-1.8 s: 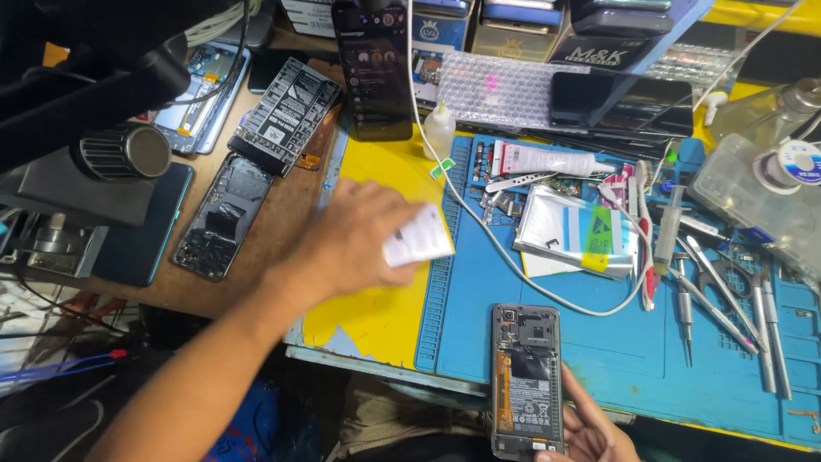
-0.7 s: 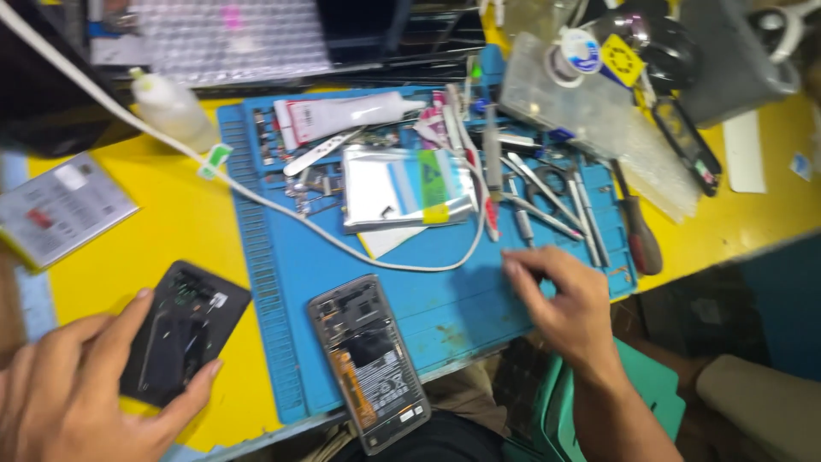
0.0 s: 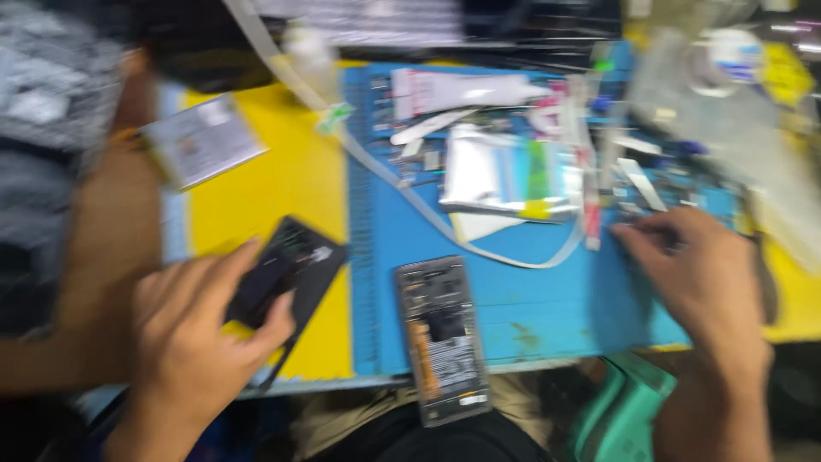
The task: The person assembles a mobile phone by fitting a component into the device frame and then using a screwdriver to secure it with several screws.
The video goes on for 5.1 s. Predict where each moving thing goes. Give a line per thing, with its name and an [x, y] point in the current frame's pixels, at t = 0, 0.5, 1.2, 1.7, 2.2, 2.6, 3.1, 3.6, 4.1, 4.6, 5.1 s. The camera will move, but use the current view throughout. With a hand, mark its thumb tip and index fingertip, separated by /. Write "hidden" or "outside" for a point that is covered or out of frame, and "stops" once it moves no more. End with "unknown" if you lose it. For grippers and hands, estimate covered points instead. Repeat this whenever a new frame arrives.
black POCO camera cover: [260, 293] [250, 287] [309, 312] [361, 330] [371, 328] [363, 357] stops
gray precision screwdriver: hidden hidden [598, 294] [573, 303] [622, 304] [616, 314] [614, 305] [550, 331] [516, 334] [492, 342] [474, 323]
left hand: [276, 289]/[256, 245] [253, 278]/[258, 263] [311, 326]/[311, 324] [383, 361]/[382, 348] [405, 351]/[396, 339] [308, 313]/[310, 306] [262, 314]/[270, 330] [430, 316]/[411, 307] [438, 317]/[433, 309] [424, 322]/[427, 319] [383, 335]/[397, 315]

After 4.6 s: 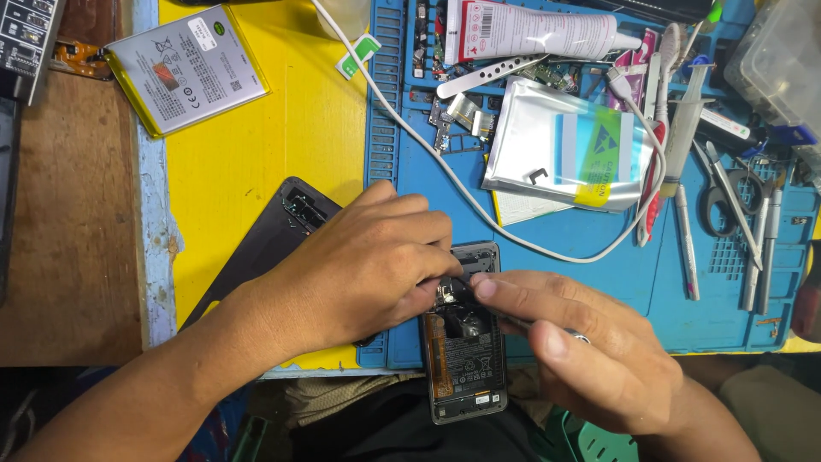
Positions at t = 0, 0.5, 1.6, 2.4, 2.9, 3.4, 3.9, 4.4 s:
black POCO camera cover: [376, 334] [376, 334] [399, 322] [431, 304] [446, 310] [472, 288] [471, 308] [469, 293]
gray precision screwdriver: [529, 323] [504, 298] [479, 300] [587, 302] [567, 298] [550, 277] [550, 266] [576, 305]
left hand: [437, 288]/[441, 285] [394, 303]/[411, 283] [399, 342]/[417, 269] [430, 330]/[419, 290] [467, 324]/[429, 257] [488, 337]/[458, 237] [445, 325]/[451, 279] [445, 313]/[441, 259]
right hand: [533, 349]/[539, 331] [500, 320]/[526, 298] [543, 344]/[517, 320] [621, 315]/[683, 263] [533, 303]/[517, 253] [500, 293]/[496, 293] [512, 289]/[504, 295] [511, 337]/[507, 244]

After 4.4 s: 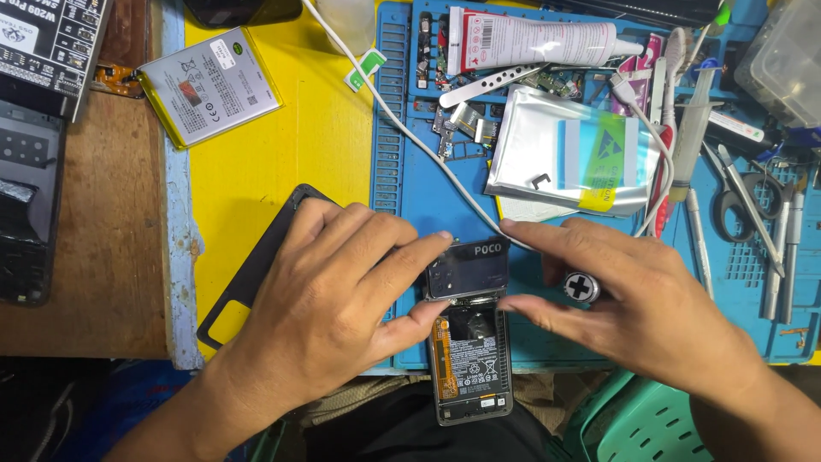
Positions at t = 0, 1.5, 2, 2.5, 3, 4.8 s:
black POCO camera cover: [467, 269] [476, 318] [473, 323] [471, 318] [466, 315] [459, 267]
gray precision screwdriver: [579, 289] [559, 352] [559, 358] [556, 354] [553, 351] [723, 441]
left hand: [447, 294]/[442, 240] [445, 345]/[416, 341] [445, 349]/[424, 338] [432, 337]/[427, 326] [416, 315]/[418, 316] [437, 275]/[449, 271]
right hand: [514, 322]/[510, 229] [508, 350]/[505, 289] [508, 354]/[503, 291] [508, 355]/[500, 290] [508, 353]/[498, 287] [765, 367]/[756, 390]

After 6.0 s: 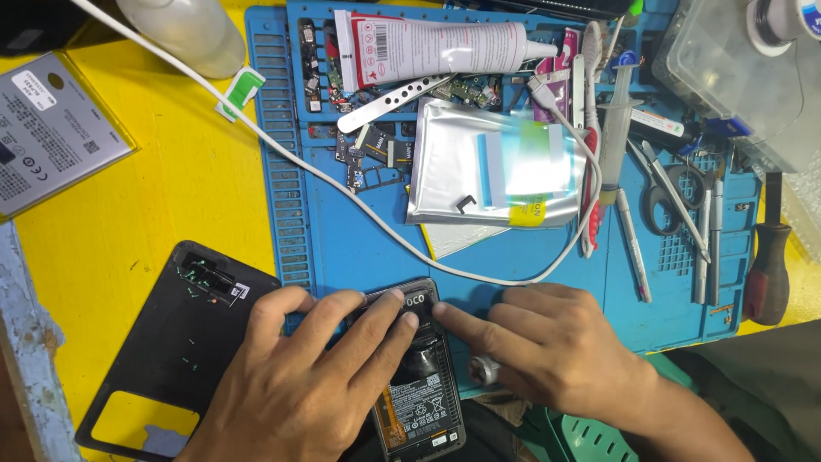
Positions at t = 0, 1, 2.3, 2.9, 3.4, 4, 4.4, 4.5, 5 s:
black POCO camera cover: [410, 314] [408, 302] [390, 323] [396, 325] [398, 326] [389, 303] [389, 304] [390, 303] [405, 322]
gray precision screwdriver: [485, 371] [473, 384] [433, 393] [434, 405] [432, 404] [424, 384] [417, 392] [414, 390] [460, 382]
left hand: [381, 348]/[406, 318] [377, 334]/[407, 305] [354, 361]/[371, 324] [347, 388]/[369, 357] [351, 380]/[370, 352] [329, 353]/[357, 314] [340, 351]/[352, 305] [342, 342]/[351, 317] [363, 351]/[367, 339]
right hand: [480, 336]/[444, 305] [485, 346]/[437, 316] [427, 342]/[413, 314] [425, 354]/[398, 334] [439, 356]/[398, 335] [417, 335]/[391, 316] [415, 347]/[397, 325] [414, 348]/[397, 326] [443, 341]/[419, 317]

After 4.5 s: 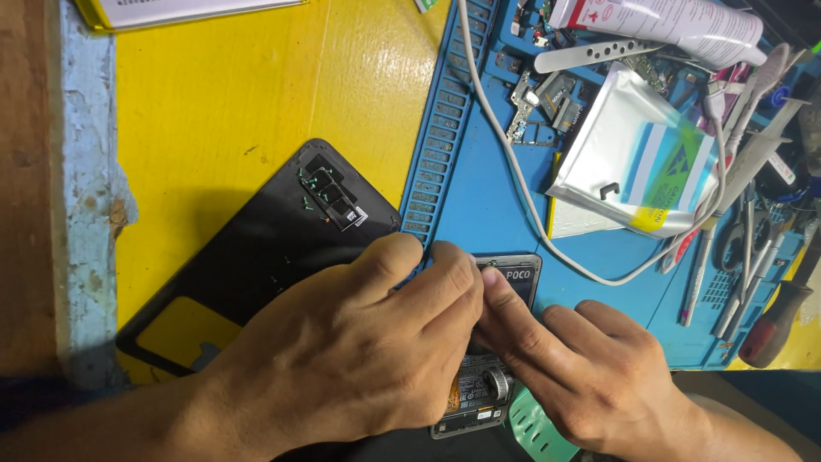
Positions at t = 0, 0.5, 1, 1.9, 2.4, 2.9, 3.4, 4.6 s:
black POCO camera cover: [502, 284] [502, 307] [510, 313] [510, 314] [541, 275] [542, 265] [543, 262] [566, 217]
gray precision screwdriver: [498, 384] [544, 385] [531, 395] [577, 387] [718, 352] [672, 328] [674, 326] [646, 176]
left hand: [468, 321]/[459, 290] [472, 332]/[468, 319] [480, 334]/[476, 324] [477, 335]/[476, 321] [501, 310]/[501, 278] [499, 309]/[501, 271] [495, 305]/[503, 270] outside/[589, 434]
right hand: [505, 338]/[483, 309] [518, 334]/[511, 304] [515, 342]/[500, 310] [547, 342]/[540, 302] [688, 374]/[767, 334] [794, 328]/[594, 295] [776, 343]/[596, 292] [627, 171]/[696, 142]

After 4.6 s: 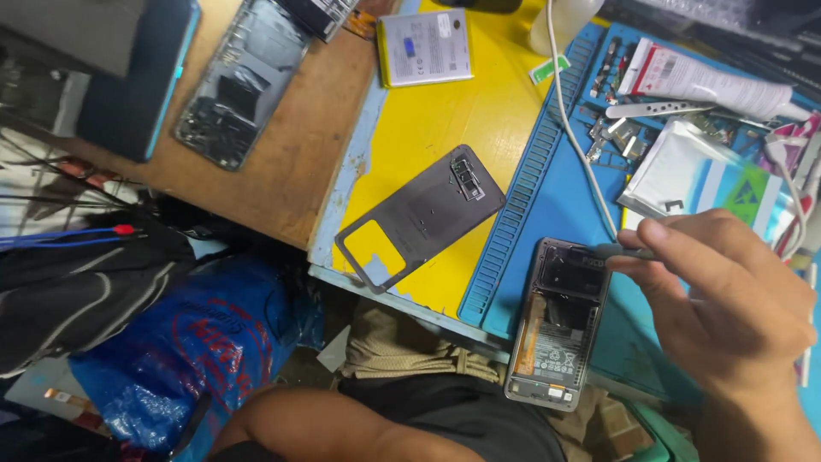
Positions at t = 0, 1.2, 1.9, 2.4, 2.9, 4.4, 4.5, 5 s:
opened smartphone: [559, 323] [499, 333] [505, 451] outside outside [520, 437] [528, 418] [553, 441]
black POCO camera cover: [572, 273] [511, 279] hidden hidden hidden [540, 424] hidden hidden
left hand: outside [484, 396]/[485, 389] outside/[509, 431] outside/[483, 459] outside [519, 417]/[506, 427] [521, 422]/[515, 416] [535, 443]/[545, 412]
right hand: [622, 249]/[650, 229] [619, 317]/[633, 273] outside/[535, 442] outside/[522, 444] [529, 461]/[515, 442] [553, 422]/[531, 393] [547, 429]/[537, 398] [557, 461]/[545, 424]

